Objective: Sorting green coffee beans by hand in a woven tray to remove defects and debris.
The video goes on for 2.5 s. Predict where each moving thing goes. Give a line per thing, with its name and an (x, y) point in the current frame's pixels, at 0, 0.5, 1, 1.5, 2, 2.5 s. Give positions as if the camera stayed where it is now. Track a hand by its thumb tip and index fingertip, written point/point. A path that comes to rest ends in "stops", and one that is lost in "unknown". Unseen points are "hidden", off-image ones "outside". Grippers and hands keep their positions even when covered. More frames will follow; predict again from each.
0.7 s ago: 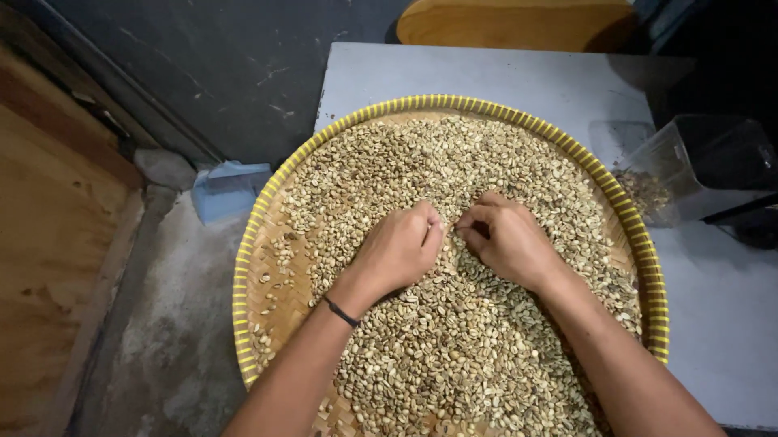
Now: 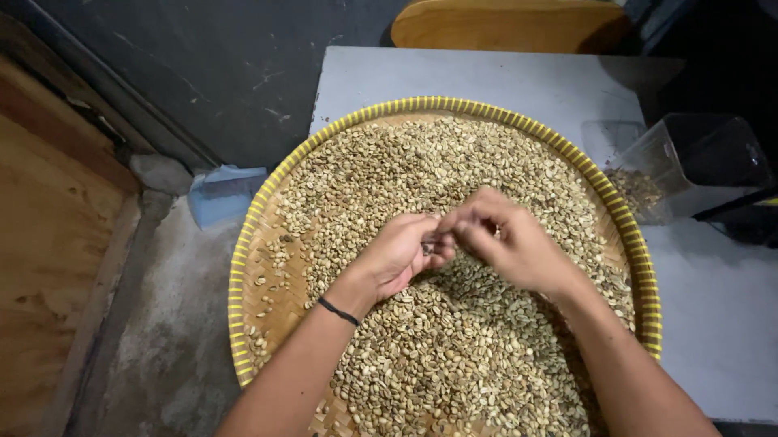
left hand: (440, 217)/(454, 231) (388, 188)/(397, 207) (367, 189)/(375, 201) (384, 192)/(396, 177) (410, 203)/(418, 188) (390, 175)/(394, 195)
right hand: (457, 230)/(449, 236) (474, 243)/(470, 234) (391, 258)/(377, 217) (489, 250)/(466, 247) (476, 212)/(461, 206) (419, 217)/(411, 170)

